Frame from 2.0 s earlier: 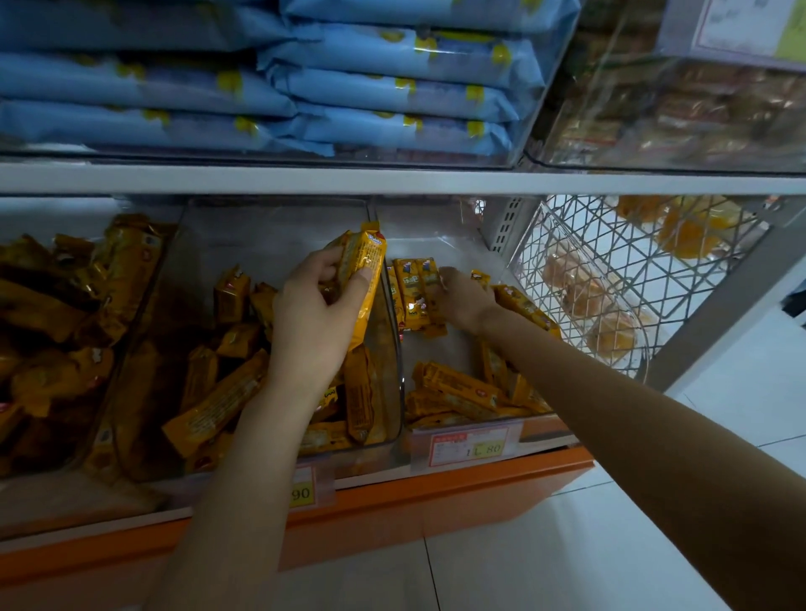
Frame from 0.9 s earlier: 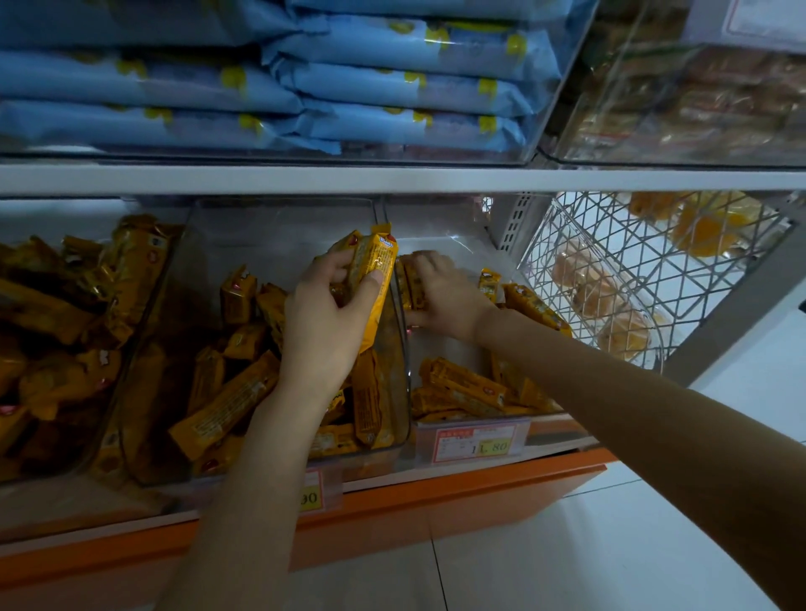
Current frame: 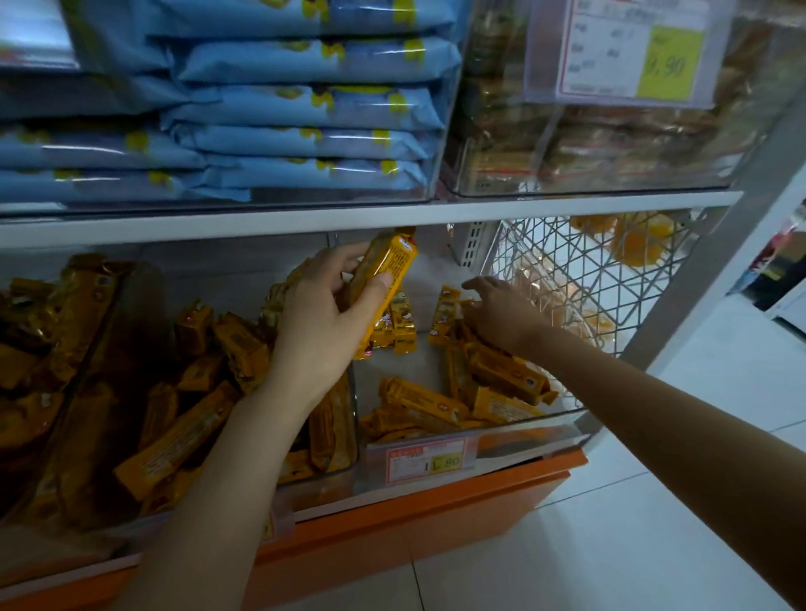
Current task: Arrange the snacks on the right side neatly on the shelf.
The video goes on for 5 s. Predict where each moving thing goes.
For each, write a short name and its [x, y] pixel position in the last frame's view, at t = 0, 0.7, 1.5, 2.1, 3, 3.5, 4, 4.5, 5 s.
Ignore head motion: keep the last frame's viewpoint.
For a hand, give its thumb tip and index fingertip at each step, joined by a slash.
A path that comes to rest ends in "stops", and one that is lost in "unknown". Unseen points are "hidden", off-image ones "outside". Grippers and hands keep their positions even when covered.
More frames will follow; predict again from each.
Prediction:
yellow snack bar: [383, 285] [326, 300] [411, 360] [447, 304] [422, 308] stops
yellow snack bar: [446, 315] [396, 310] [393, 302] stops
yellow snack bar: hidden hidden hidden hidden hidden [487, 324] [433, 332] [437, 313] [429, 291]
yellow snack bar: [506, 372] [506, 372] [506, 372] [506, 372] [506, 372] [506, 372] [498, 356] [489, 340] [481, 324]
left hand: [385, 270]/[381, 241] [327, 274]/[327, 264] [384, 367]/[387, 328] [406, 331]/[407, 295] [369, 340]/[372, 340] [372, 341]/[370, 339] [394, 306]/[403, 289] [448, 323]/[436, 282] [441, 292]/[428, 259]
right hand: [466, 301]/[465, 279] [411, 284]/[405, 266] [423, 416]/[425, 346] [466, 296]/[469, 297] [417, 289]/[426, 302] [479, 349]/[496, 326] [461, 343]/[443, 309] [450, 320]/[449, 303] [499, 326]/[490, 303]

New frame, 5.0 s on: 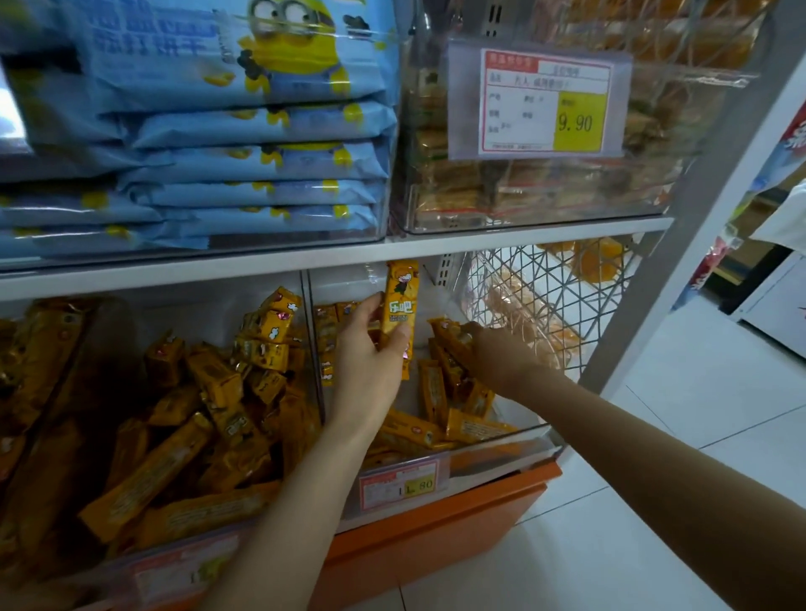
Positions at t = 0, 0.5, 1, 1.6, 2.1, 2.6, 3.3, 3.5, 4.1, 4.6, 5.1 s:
yellow snack bar: [399, 315] [348, 308] [337, 311] [338, 318] [336, 317] [337, 316] [327, 326] [324, 326] [340, 339] [315, 324] [313, 326]
yellow snack bar: [453, 343] [410, 321] [416, 335] [415, 335] [414, 336] [418, 340] [418, 340] hidden hidden hidden hidden
yellow snack bar: hidden [453, 375] [453, 375] [453, 375] [453, 375] [453, 357] [424, 314] [381, 324] [352, 339] [407, 319] [407, 328]
left hand: [407, 317]/[395, 285] [346, 315]/[342, 272] [335, 320]/[333, 282] [333, 332]/[324, 293] [334, 331]/[326, 292] [332, 330]/[323, 290] [327, 329]/[305, 288] [326, 328]/[298, 287] [360, 336]/[345, 308] [328, 328]/[302, 298] [328, 329]/[302, 299]
right hand: [469, 344]/[461, 322] [414, 323]/[421, 312] [440, 338]/[424, 319] [416, 349]/[420, 326] [417, 350]/[428, 330] [457, 386]/[459, 352] [441, 340]/[453, 315] [412, 354]/[420, 321] [387, 347]/[378, 320] [411, 316]/[425, 309] [456, 321]/[446, 304]

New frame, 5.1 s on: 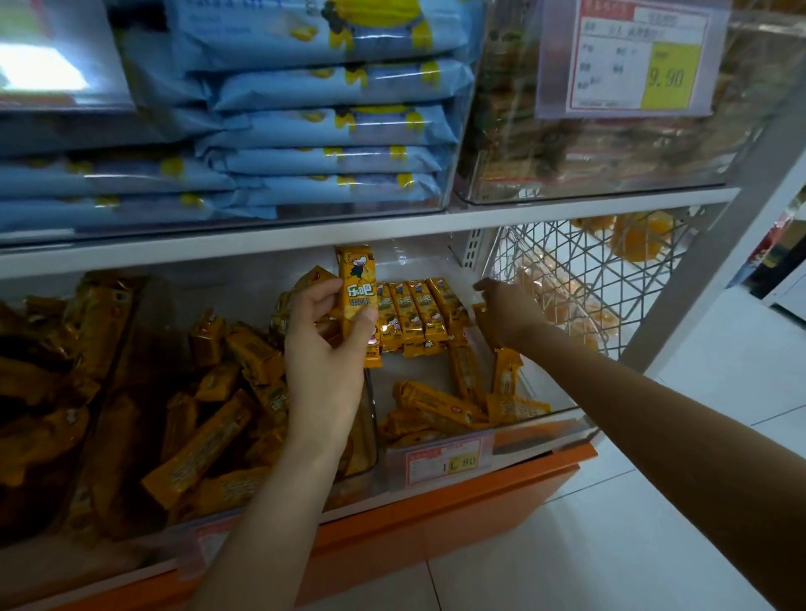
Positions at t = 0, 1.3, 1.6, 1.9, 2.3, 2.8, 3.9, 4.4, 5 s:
yellow snack bar: [360, 302] [420, 301] [481, 308] [502, 285] [476, 304] [474, 311] [475, 298] stops
yellow snack bar: [466, 373] [466, 373] [466, 373] [466, 373] [466, 373] [466, 373] [469, 339] [437, 344] [460, 341]
left hand: [374, 306]/[350, 275] [415, 321]/[407, 287] [479, 318]/[467, 287] [391, 346]/[388, 344] [382, 349]/[391, 346] [382, 350]/[388, 349] [389, 347]/[396, 336] [397, 349]/[412, 310] [454, 357]/[446, 315]
right hand: [490, 302]/[478, 284] [429, 382]/[426, 313] [478, 343]/[481, 304] [503, 289]/[507, 268] [488, 307]/[478, 296] [492, 313]/[483, 291] [466, 340]/[472, 329] [458, 368]/[464, 325] [498, 325]/[497, 295]

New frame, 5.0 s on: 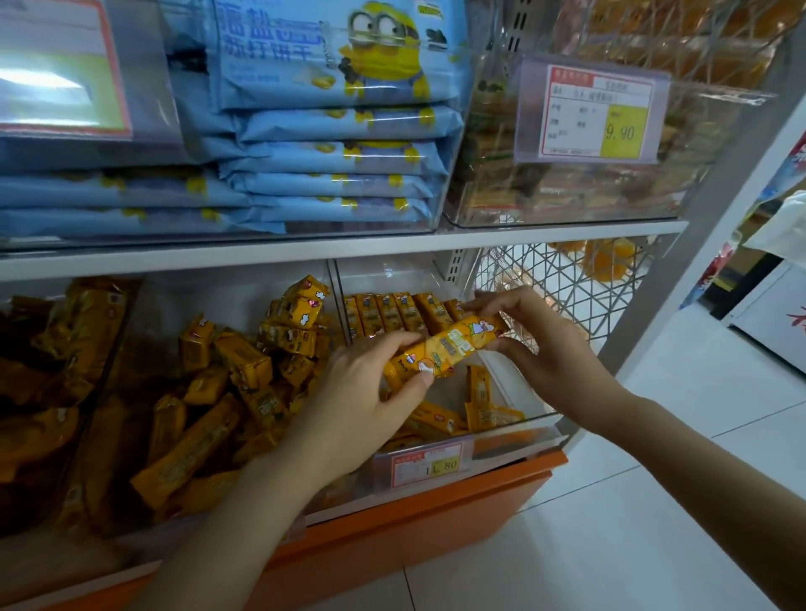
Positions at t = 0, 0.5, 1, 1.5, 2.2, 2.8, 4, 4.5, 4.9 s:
yellow snack bar: [445, 349] [445, 315] [462, 316] [448, 317] stops
yellow snack bar: [436, 417] [436, 417] [436, 417] [436, 417] [436, 417] [421, 412] [317, 346] [304, 361] [330, 374]
yellow snack bar: [390, 429] [390, 429] [390, 429] [390, 429] [390, 429] [390, 429] [402, 427] [413, 364] [379, 359]
left hand: [438, 364]/[431, 326] [441, 350]/[426, 325] [376, 362]/[370, 360] [372, 359]/[374, 360] [371, 356]/[374, 358] [370, 358]/[374, 358] [327, 329]/[304, 309] [303, 347]/[279, 319] [329, 343]/[321, 328]
right hand: [478, 335]/[478, 308] [438, 321]/[448, 316] [456, 299]/[465, 308] [441, 317]/[455, 295] [438, 361]/[429, 309] [407, 400]/[418, 374] [419, 435]/[406, 416] [423, 380]/[425, 341] [372, 383]/[380, 336]

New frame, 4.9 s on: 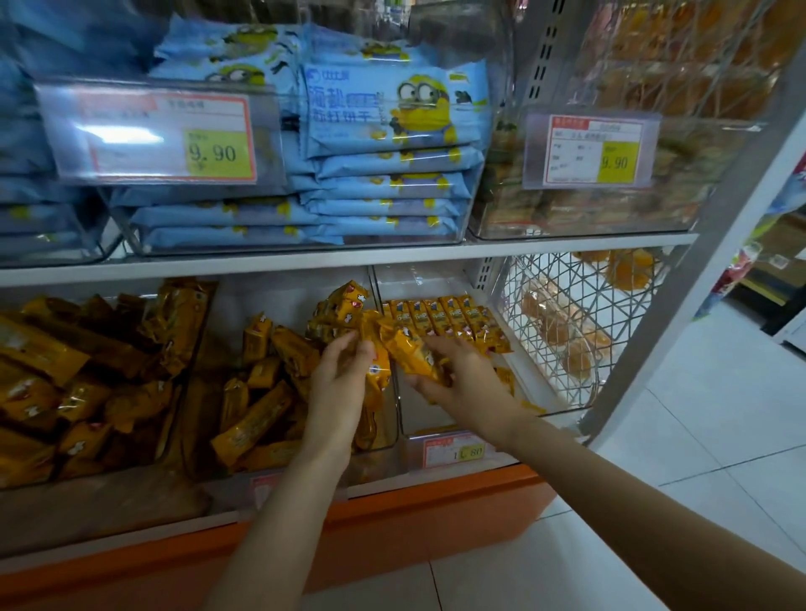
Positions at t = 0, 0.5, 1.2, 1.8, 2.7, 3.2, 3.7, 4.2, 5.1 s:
yellow snack bar: [374, 357] [357, 348] [360, 346] [346, 314] [342, 307] [353, 340] [390, 329] [415, 330] [402, 397]
yellow snack bar: [412, 352] [402, 329] [411, 343] [504, 307] [481, 310] [484, 318] stops
left hand: [370, 336]/[363, 324] [363, 349]/[346, 314] [411, 355]/[400, 333] [355, 314]/[356, 284] [358, 315]/[358, 304] [375, 334]/[370, 311] [405, 324]/[378, 303] [430, 341]/[414, 347] [398, 377]/[404, 356]
right hand: [405, 373]/[413, 333] [409, 359]/[402, 328] [414, 310]/[421, 304] [508, 291]/[515, 294] [475, 312]/[468, 297] [380, 367]/[386, 308] [423, 368]/[428, 327] [438, 354]/[442, 335] [397, 396]/[405, 398]

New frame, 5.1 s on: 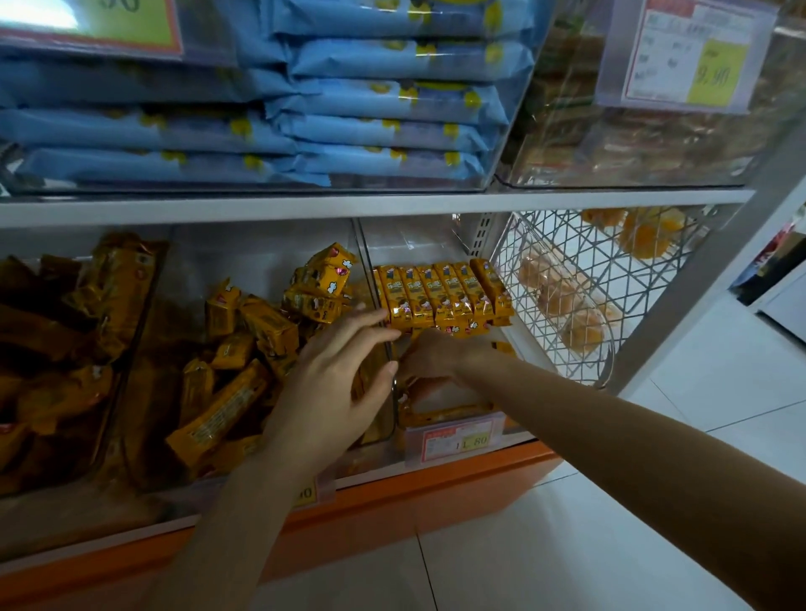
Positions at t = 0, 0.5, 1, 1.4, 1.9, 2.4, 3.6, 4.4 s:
yellow snack bar: [447, 415] [447, 415] [449, 413] [460, 379] [428, 338] [382, 350] [353, 351] [348, 354]
yellow snack bar: [505, 374] [505, 374] [505, 374] [505, 374] [505, 374] [505, 374] [430, 350] [418, 359]
left hand: [396, 359]/[400, 333] [395, 361]/[400, 335] [398, 362]/[400, 335] [399, 362]/[401, 336] [411, 326]/[408, 305] [384, 323]/[366, 288] [360, 326]/[344, 298] [358, 327]/[340, 298]
right hand: [389, 376]/[398, 378] [450, 412]/[436, 405] [444, 406]/[461, 416] [473, 376]/[458, 358] [433, 339]/[434, 335] [503, 364]/[498, 338] [425, 372]/[439, 383] [392, 385]/[421, 373]

